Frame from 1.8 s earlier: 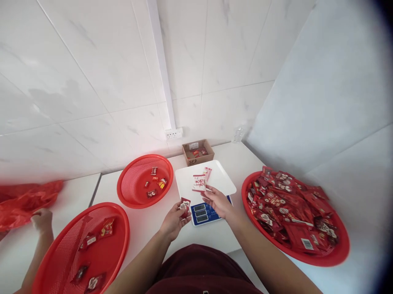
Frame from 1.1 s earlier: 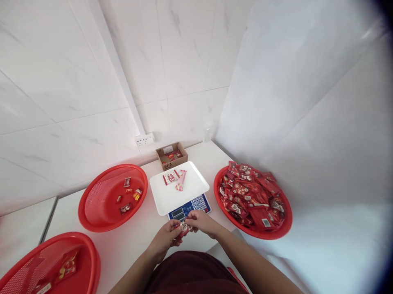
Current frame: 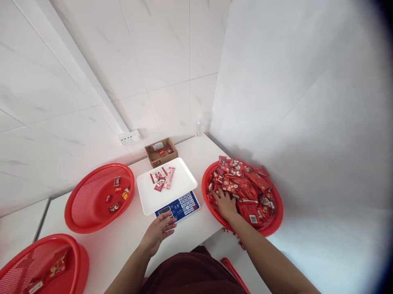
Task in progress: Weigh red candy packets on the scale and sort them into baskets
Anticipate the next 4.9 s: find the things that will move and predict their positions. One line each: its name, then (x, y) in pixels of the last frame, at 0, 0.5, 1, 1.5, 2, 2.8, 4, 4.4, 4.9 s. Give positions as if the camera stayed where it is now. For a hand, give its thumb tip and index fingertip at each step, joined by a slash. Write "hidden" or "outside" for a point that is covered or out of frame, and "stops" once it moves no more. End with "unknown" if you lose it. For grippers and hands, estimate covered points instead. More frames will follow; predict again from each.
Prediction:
red candy bar: hidden hidden hidden hidden (170, 214) hidden (169, 187) stops
red packet with white logo: hidden hidden hidden hidden hidden hidden (163, 225) (162, 198) (162, 198)
small red and white packet: hidden hidden hidden hidden hidden (149, 228) hidden (158, 191) (158, 191)
left hand: (171, 216)/(171, 213) (158, 225)/(158, 222) (163, 226)/(169, 223) (156, 234)/(162, 238) (138, 222)/(143, 226) (140, 230)/(145, 233) (143, 233)/(151, 241) (149, 242)/(153, 248) (155, 252)/(159, 249)
right hand: (216, 205)/(211, 192) (227, 191)/(229, 183) (202, 203)/(205, 194) (154, 250)/(150, 231) (163, 203)/(166, 199) (161, 193)/(166, 183) (159, 225)/(162, 222) (155, 218)/(157, 212) (158, 247)/(162, 250)

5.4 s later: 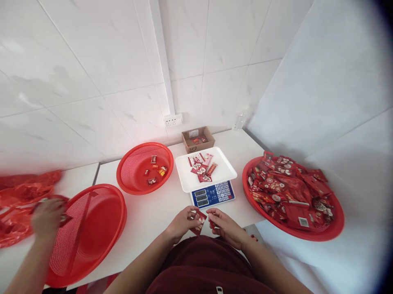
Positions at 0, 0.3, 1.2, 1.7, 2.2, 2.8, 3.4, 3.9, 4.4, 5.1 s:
red plastic basket: (145, 167) (145, 167) (147, 186) (148, 195) (137, 225) (83, 223) stops
red plastic basket: (84, 234) (84, 234) (84, 234) (84, 234) (84, 234) (129, 174) (146, 175) (148, 173) stops
small red and white packet: (201, 171) (201, 171) (201, 171) (201, 171) (201, 171) (201, 171) (201, 171) (201, 171) (202, 170) (197, 180)
dark red rectangular packet: (198, 222) (207, 217) (234, 203) (233, 204) (231, 205) (228, 205) (243, 193) (245, 185) stops
left hand: (205, 222)/(200, 210) (212, 234)/(208, 217) unknown
right hand: (208, 213)/(207, 214) (203, 221)/(206, 227) (236, 199)/(239, 203) (236, 199)/(237, 204) (233, 200)/(235, 205) (230, 199)/(232, 205) (248, 190)/(248, 193) (250, 181)/(251, 185) stops

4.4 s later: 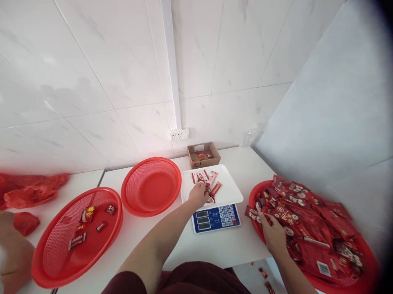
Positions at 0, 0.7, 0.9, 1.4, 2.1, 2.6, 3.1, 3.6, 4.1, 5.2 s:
white packet with red lettering: (199, 176) (199, 176) (199, 176) (199, 176) (199, 176) (203, 176) (183, 178) (151, 192) stops
long pink candy packet: (212, 179) (212, 179) (212, 179) (212, 179) (212, 179) (212, 179) (212, 179) (212, 179) (212, 179) (165, 189)
small red square packet: (199, 187) (199, 187) (199, 187) (199, 187) (198, 188) (190, 189) (182, 190) hidden hidden hidden
red candy bar: (216, 189) (216, 189) (216, 189) (216, 189) (216, 189) (216, 189) (216, 189) (216, 190) (199, 197) hidden
red packet with white logo: (210, 198) (210, 198) (210, 198) (210, 200) (167, 188) stops
small red and white packet: (206, 189) (199, 198) (184, 193) (147, 181) stops
dark red rectangular packet: (252, 214) (250, 214) (252, 215) (252, 215) (252, 215) hidden hidden hidden hidden (212, 201)
left hand: (207, 194)/(207, 187) (197, 203)/(200, 197) (184, 194)/(189, 188) (210, 204)/(210, 198) (194, 190)/(193, 182) (203, 182)/(200, 173) (184, 179)/(180, 175) (162, 186)/(155, 181) (196, 191)/(199, 194) (178, 190)/(177, 190)

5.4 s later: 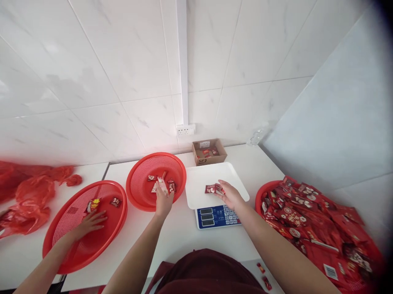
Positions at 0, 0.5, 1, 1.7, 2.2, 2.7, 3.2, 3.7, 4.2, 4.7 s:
tiny red candy packet: (219, 190) (221, 186) (222, 183) (222, 183) (222, 183) (222, 183) hidden hidden hidden hidden
yellow and red packet: hidden hidden hidden hidden (240, 218) (196, 207) (193, 209) (213, 181) (212, 174) (212, 174)
red packet with white dots: hidden hidden hidden hidden hidden (190, 213) (186, 218) (189, 217) (202, 227) (221, 183)
right hand: (218, 183)/(220, 182) (219, 180)/(222, 174) (265, 218)/(266, 210) (277, 222)/(277, 212) (240, 222)/(236, 215) (224, 187)/(222, 190) (220, 182)/(219, 183) (214, 194)/(213, 189) (203, 219)/(205, 220) (238, 204)/(236, 199)

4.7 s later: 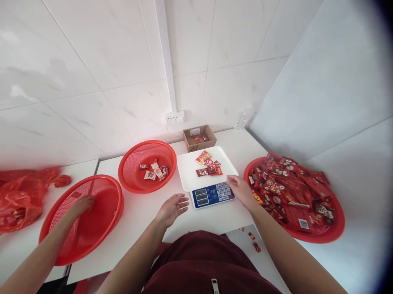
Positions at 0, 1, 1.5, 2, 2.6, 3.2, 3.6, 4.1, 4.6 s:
slim red and yellow candy: hidden hidden hidden hidden hidden (220, 179) (210, 205) (214, 210) (256, 198)
left hand: (181, 195)/(183, 196) (180, 200)/(179, 200) (181, 199)/(180, 200) (181, 199)/(180, 200) (178, 201)/(178, 202) (177, 201)/(176, 202) (204, 211)/(204, 207) (206, 210)/(205, 212) (142, 185)/(125, 179)
right hand: (228, 181)/(226, 177) (254, 195)/(257, 190) (256, 187)/(258, 183) (264, 187)/(262, 188) (261, 182)/(262, 183) (217, 166)/(217, 166) (211, 195)/(210, 192) (216, 209)/(217, 212) (253, 196)/(256, 191)

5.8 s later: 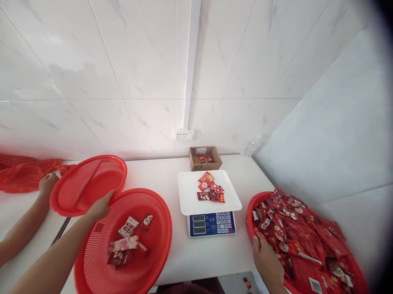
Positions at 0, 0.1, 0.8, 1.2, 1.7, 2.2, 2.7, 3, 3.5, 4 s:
red plastic basket: (90, 185) (90, 185) (134, 175) (135, 177) (150, 179) stops
red plastic basket: (123, 243) (116, 245) (71, 232) stops
dark red rectangular packet: (203, 196) (203, 196) (203, 196) (203, 196) (203, 196) (203, 196) (203, 196) (207, 195) (186, 185) (152, 177)
left hand: (109, 208)/(113, 191) (106, 208)/(115, 191) (108, 203)/(122, 196) (148, 199)/(151, 191) (180, 194)/(182, 190) (207, 187)/(204, 182) (185, 184)/(185, 179) (208, 199)/(207, 195) (184, 188)/(185, 185) (195, 189)/(194, 184)
right hand: (255, 239)/(254, 234) (255, 239)/(255, 235) (255, 238)/(254, 233) (255, 237)/(253, 233) (254, 237)/(253, 233) (254, 237)/(253, 233) (249, 229)/(251, 221) (221, 201)/(219, 192) (216, 194)/(211, 189) (203, 189)/(200, 188)

